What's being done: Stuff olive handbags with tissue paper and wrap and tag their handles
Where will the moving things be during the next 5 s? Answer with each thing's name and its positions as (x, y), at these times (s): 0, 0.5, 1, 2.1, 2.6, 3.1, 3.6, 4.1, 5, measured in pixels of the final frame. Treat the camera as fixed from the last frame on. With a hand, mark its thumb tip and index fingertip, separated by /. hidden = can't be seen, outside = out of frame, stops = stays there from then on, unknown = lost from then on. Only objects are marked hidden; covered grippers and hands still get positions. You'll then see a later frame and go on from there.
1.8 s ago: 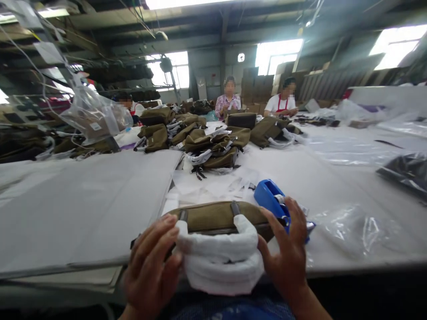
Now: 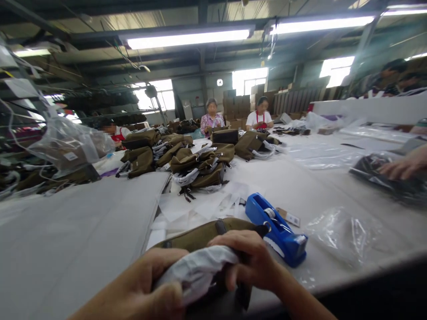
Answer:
olive handbag with wrapped handles and charm: (204, 258) (188, 249) (195, 248) (180, 285) (174, 285) (165, 316) (177, 307) (180, 304) (204, 278)
white serrated paper strip: hidden hidden hidden (186, 222) (185, 226) (209, 291) (193, 221) (201, 219) (209, 274)
left hand: (197, 299)/(196, 305) (144, 203)/(140, 234) (171, 211)/(180, 230) (186, 220)/(191, 207) (175, 223)/(175, 202) (181, 228)/(183, 221) (181, 211)/(185, 202) (180, 229)/(194, 220) (204, 223)/(202, 196)
right hand: (231, 279)/(212, 243) (220, 194)/(224, 197) unknown

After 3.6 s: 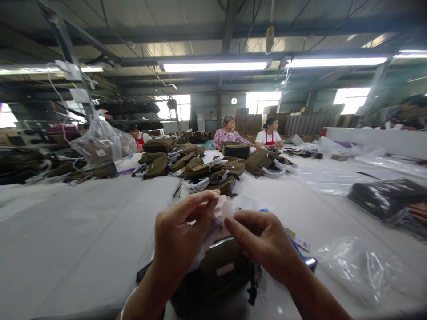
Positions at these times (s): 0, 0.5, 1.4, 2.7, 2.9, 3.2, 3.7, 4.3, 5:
olive handbag with wrapped handles and charm: (213, 271) (218, 267) (228, 261) (214, 240) (213, 251) (210, 241) stops
white serrated paper strip: (223, 213) (230, 212) (230, 260) (214, 247) stops
left hand: (215, 204)/(217, 198) (218, 215)/(227, 211) (230, 218)/(226, 197) (263, 282)/(270, 262) (268, 290)/(272, 296) (255, 275)/(253, 295) (247, 254)/(246, 253) (243, 249)/(242, 244) (242, 249)/(241, 242)
right hand: (223, 220)/(231, 243) (224, 218)/(223, 231) (249, 240)/(238, 234) (277, 275)/(272, 277) (302, 259)/(298, 262) (295, 270)/(291, 250) (279, 259)/(272, 253) (273, 247)/(263, 244) (266, 251)/(257, 247)

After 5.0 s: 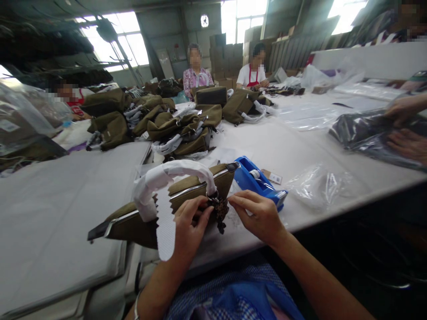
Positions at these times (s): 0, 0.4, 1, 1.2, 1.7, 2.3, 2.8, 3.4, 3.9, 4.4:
olive handbag with wrapped handles and charm: (170, 209) (168, 213) (165, 207) (165, 203) (164, 206) (164, 203) (164, 207) stops
left hand: (209, 207)/(208, 201) (211, 212)/(209, 200) (209, 201)/(208, 189) (209, 195)/(209, 186) (210, 193)/(212, 182) (209, 188)/(211, 179) (214, 188)/(216, 182) (210, 185)/(213, 186) (204, 187)/(209, 189) (207, 189)/(207, 187)
right hand: (236, 202)/(227, 201) (233, 203)/(223, 199) (226, 192)/(219, 188) (225, 186)/(219, 182) (228, 179)/(218, 178) (219, 203)/(215, 179) (225, 182)/(221, 188) (230, 187)/(226, 182) (238, 180)/(234, 178) (220, 194)/(218, 194)

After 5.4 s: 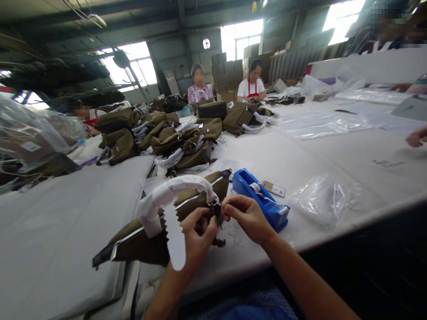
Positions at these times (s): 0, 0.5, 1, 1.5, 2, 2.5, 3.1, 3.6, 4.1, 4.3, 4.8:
olive handbag with wrapped handles and charm: (167, 227) (167, 221) (166, 222) (165, 223) (164, 222) (163, 223) (160, 226) (159, 228) stops
left hand: (215, 218)/(216, 218) (214, 223)/(213, 218) (215, 224)/(215, 224) (201, 214)/(205, 211) (200, 210)/(203, 209) (201, 214)/(203, 213) (191, 211)/(193, 216) (210, 213)/(209, 210) (211, 214)/(213, 212) (213, 215)/(214, 214) (216, 215)/(216, 218)
right hand: (225, 210)/(223, 210) (226, 212)/(220, 211) (218, 212)/(212, 212) (215, 212)/(210, 211) (215, 211)/(210, 210) (214, 214)/(210, 210) (234, 210)/(232, 209) (236, 208)/(234, 203) (231, 207)/(235, 208) (225, 210)/(223, 210) (219, 217)/(218, 211)

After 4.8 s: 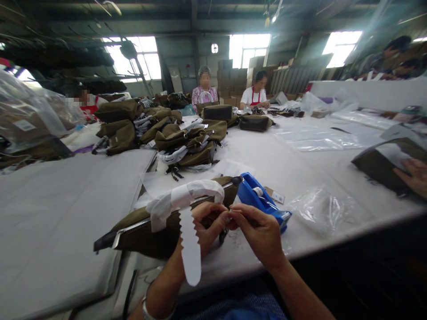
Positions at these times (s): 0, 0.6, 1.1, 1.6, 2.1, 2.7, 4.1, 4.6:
small white tissue sheet: hidden hidden hidden hidden hidden hidden (275, 181) (231, 259)
left hand: (230, 213)/(230, 216) (228, 213)/(227, 214) (224, 212)/(223, 217) (202, 206)/(205, 205) (214, 220)/(211, 210) (218, 213)/(211, 212) (206, 214)/(204, 214) (203, 214)/(199, 205)
right hand: (232, 215)/(231, 209) (232, 217)/(229, 214) (229, 216)/(225, 214) (233, 211)/(231, 207) (220, 227)/(221, 218) (259, 170)/(252, 168) (281, 168)/(275, 172) (236, 222)/(237, 214)

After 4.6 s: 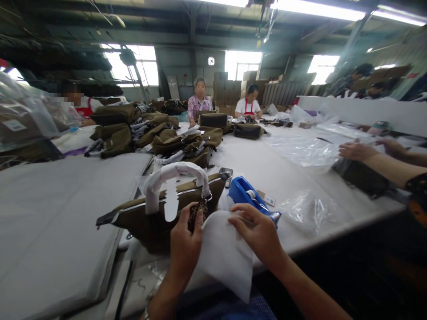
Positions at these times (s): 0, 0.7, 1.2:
small white tissue sheet: (225, 252) (229, 266) (220, 239)
left hand: (200, 212)/(196, 204) (205, 212)/(204, 213) (214, 222)/(209, 219)
right hand: (230, 218)/(232, 212) (235, 229)/(228, 232) (221, 207)/(213, 211)

